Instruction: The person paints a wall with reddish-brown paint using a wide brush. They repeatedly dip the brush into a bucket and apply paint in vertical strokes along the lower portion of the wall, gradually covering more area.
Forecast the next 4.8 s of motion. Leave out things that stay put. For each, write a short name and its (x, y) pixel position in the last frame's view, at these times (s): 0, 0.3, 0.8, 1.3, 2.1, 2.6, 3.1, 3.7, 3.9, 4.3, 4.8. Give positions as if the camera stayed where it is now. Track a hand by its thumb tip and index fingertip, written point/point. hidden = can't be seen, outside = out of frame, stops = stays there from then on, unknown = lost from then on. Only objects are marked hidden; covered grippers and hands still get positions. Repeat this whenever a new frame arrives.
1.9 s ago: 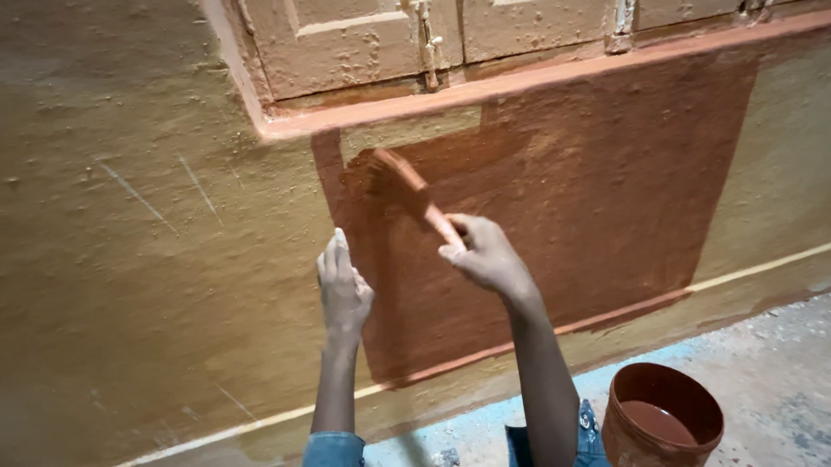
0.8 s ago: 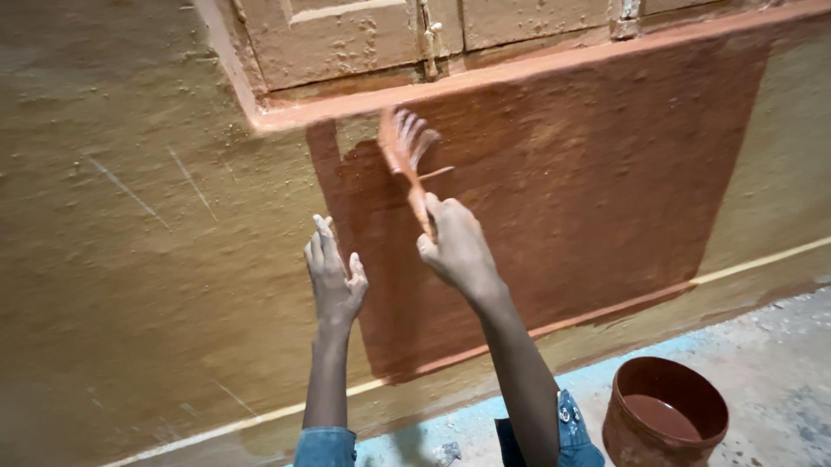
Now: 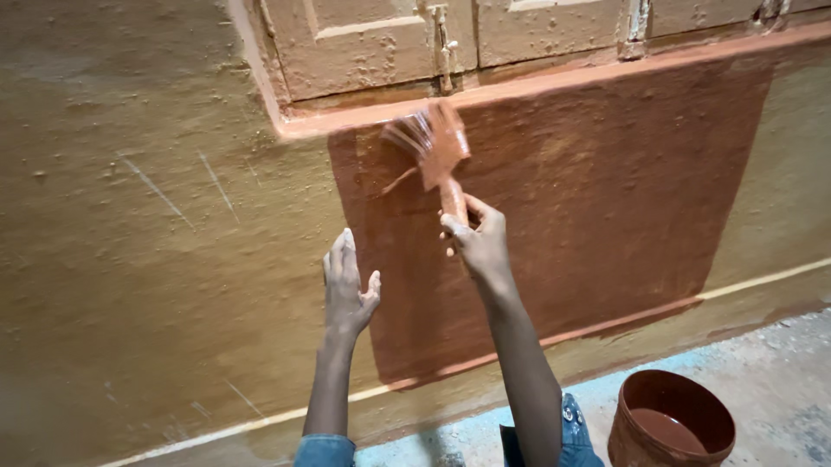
wide paint-covered brush: (441, 158) (444, 152) (392, 210) (421, 318) (570, 145) (527, 213) (430, 270) (486, 239) (558, 219) (499, 234) (406, 309)
left hand: (372, 275)/(347, 230) (371, 269)/(345, 228) (359, 282)/(327, 240) (372, 291)/(338, 240) (379, 302)/(358, 253) (399, 301)/(365, 253) (372, 294)/(327, 254) (382, 300)/(359, 256) (387, 301)/(365, 256) (401, 300)/(378, 258) (381, 289)/(351, 254)
right hand: (442, 215)/(442, 197) (436, 215)/(452, 183) (420, 265)/(418, 242) (457, 323)/(453, 326) (551, 212)/(570, 184) (525, 237)/(527, 242) (439, 313)/(453, 291) (490, 266)/(503, 257) (541, 239)/(559, 228) (492, 274)/(513, 254) (423, 346)/(429, 329)

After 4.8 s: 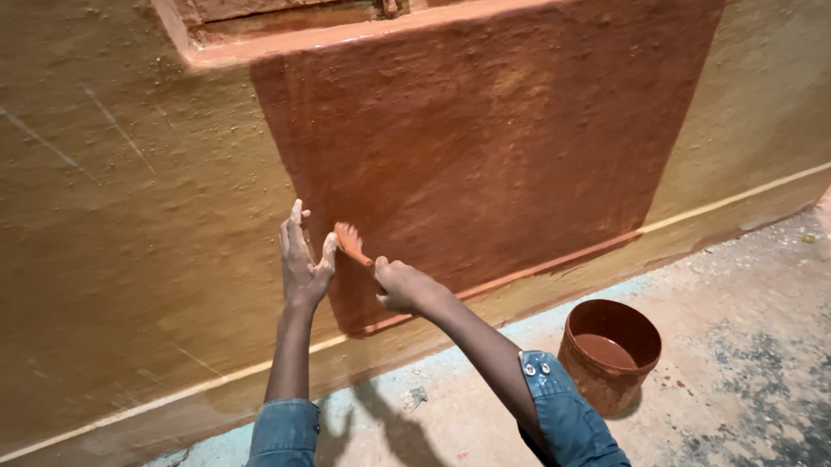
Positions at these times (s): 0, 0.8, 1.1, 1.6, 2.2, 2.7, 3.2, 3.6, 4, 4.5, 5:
wide paint-covered brush: (361, 256) (429, 182) (457, 132) (376, 214) (440, 269) (704, 266) (644, 308) (623, 337) (613, 340) (668, 334) (709, 339)
left hand: (333, 236)/(296, 200) (335, 240)/(306, 205) (338, 243)/(319, 211) (324, 241)/(308, 214) (364, 228)/(366, 219) (579, 259)/(583, 248) (584, 347)/(561, 298) (576, 364)/(559, 314) (580, 354)/(574, 329) (589, 360)/(569, 325) (579, 359)/(563, 322)
right hand: (380, 292)/(386, 275) (434, 209)/(452, 203) (448, 173)/(470, 157) (395, 251)/(399, 233) (466, 288)/(467, 278) (731, 262)/(739, 299) (673, 318)/(665, 311) (650, 338)/(649, 335) (625, 340)/(630, 340) (702, 336)/(682, 321) (759, 336)/(732, 333)

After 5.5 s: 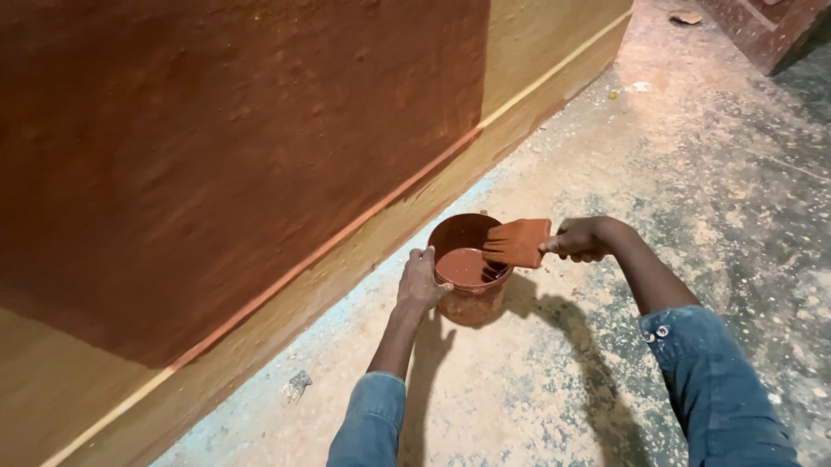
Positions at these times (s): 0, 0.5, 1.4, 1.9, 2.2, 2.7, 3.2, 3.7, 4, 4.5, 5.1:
wide paint-covered brush: (532, 243) (574, 243) (75, 48) outside outside outside outside outside outside outside outside
left hand: (450, 289)/(429, 248) (433, 286)/(419, 250) outside outside outside outside outside outside outside outside outside
right hand: (541, 249)/(565, 257) (588, 250)/(611, 265) (111, 110)/(144, 145) outside outside outside outside outside outside outside outside

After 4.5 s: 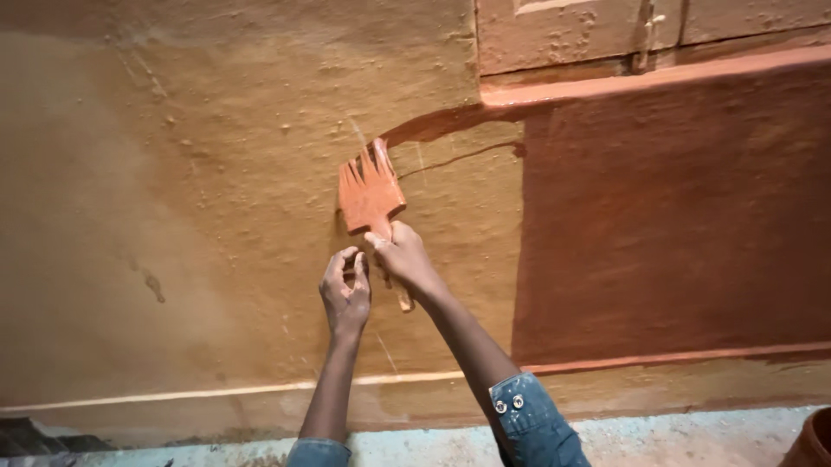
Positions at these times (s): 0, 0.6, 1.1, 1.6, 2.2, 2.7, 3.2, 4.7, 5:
wide paint-covered brush: (374, 210) (350, 278) (366, 361) (406, 398) (526, 414) (469, 399) (386, 418) (467, 396) (509, 408)
left hand: (359, 255)/(354, 249) (318, 254)/(321, 249) (339, 301)/(341, 294) (388, 355)/(391, 346) (398, 355)/(399, 344) (437, 377)/(426, 367) (411, 371)/(399, 358) (410, 364)/(400, 341) (389, 377)/(379, 346)
right hand: (369, 234)/(380, 244) (341, 302)/(349, 308) (359, 382)/(365, 386) (403, 412)/(406, 423) (504, 415)/(501, 422) (456, 411)/(455, 413) (385, 432)/(388, 441) (458, 413)/(456, 424) (498, 423)/(489, 429)

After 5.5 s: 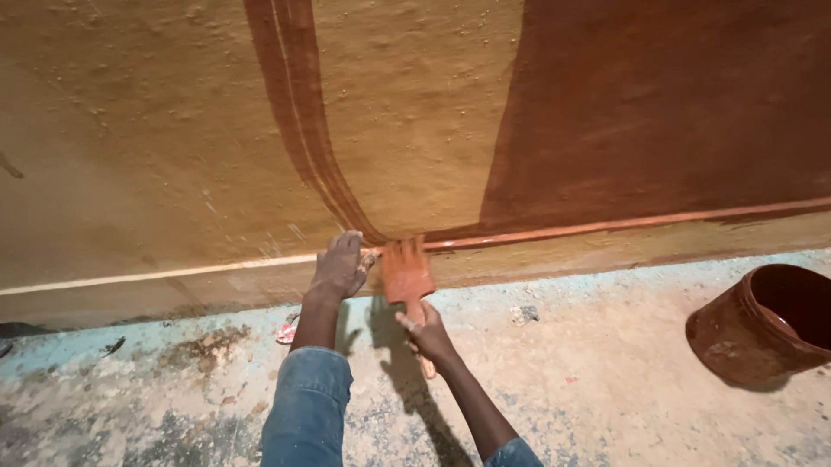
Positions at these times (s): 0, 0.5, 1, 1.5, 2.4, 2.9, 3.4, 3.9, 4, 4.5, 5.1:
wide paint-covered brush: (410, 285) (455, 274) (471, 286) (436, 270) (491, 271) (451, 268) (385, 283) (507, 273) (501, 273) (416, 286) (497, 271)
left hand: (370, 262)/(359, 233) (377, 261)/(363, 233) (377, 251)/(368, 228) (350, 260)/(338, 256) (366, 275)/(359, 270) (352, 266)/(348, 261) (355, 269)/(349, 255) (351, 270)/(345, 262) (352, 270)/(343, 258) (348, 260)/(333, 235) (345, 257)/(314, 205)
right hand: (400, 318)/(420, 301) (439, 308)/(445, 304) (463, 310)/(465, 316) (442, 311)/(447, 293) (487, 295)/(491, 309) (448, 290)/(447, 307) (386, 298)/(387, 319) (491, 285)/(484, 299) (483, 287)/(478, 297) (426, 288)/(421, 317) (474, 281)/(474, 285)

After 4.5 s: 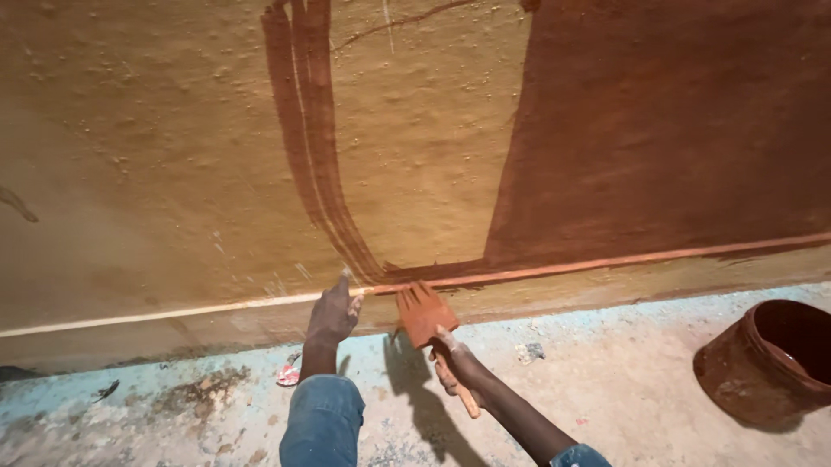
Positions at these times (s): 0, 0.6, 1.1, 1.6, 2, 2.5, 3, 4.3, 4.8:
wide paint-covered brush: (431, 324) (510, 306) (397, 320) (517, 312) (429, 309) (489, 294) (455, 298) (443, 299) (430, 295)
left hand: (360, 297)/(344, 273) (358, 295)/(328, 244) (349, 309)/(342, 244) (353, 305)/(336, 245) (341, 308)/(334, 243) (374, 314)/(341, 242) (360, 265)/(318, 236) (357, 271)/(336, 241) (356, 264)/(337, 229)
right hand: (442, 326)/(437, 356) (487, 317)/(487, 321) (402, 349)/(404, 352) (492, 323)/(493, 326) (421, 344)/(427, 345) (472, 322)/(475, 327) (443, 326)/(446, 323) (432, 334)/(440, 328) (429, 330)/(427, 335)

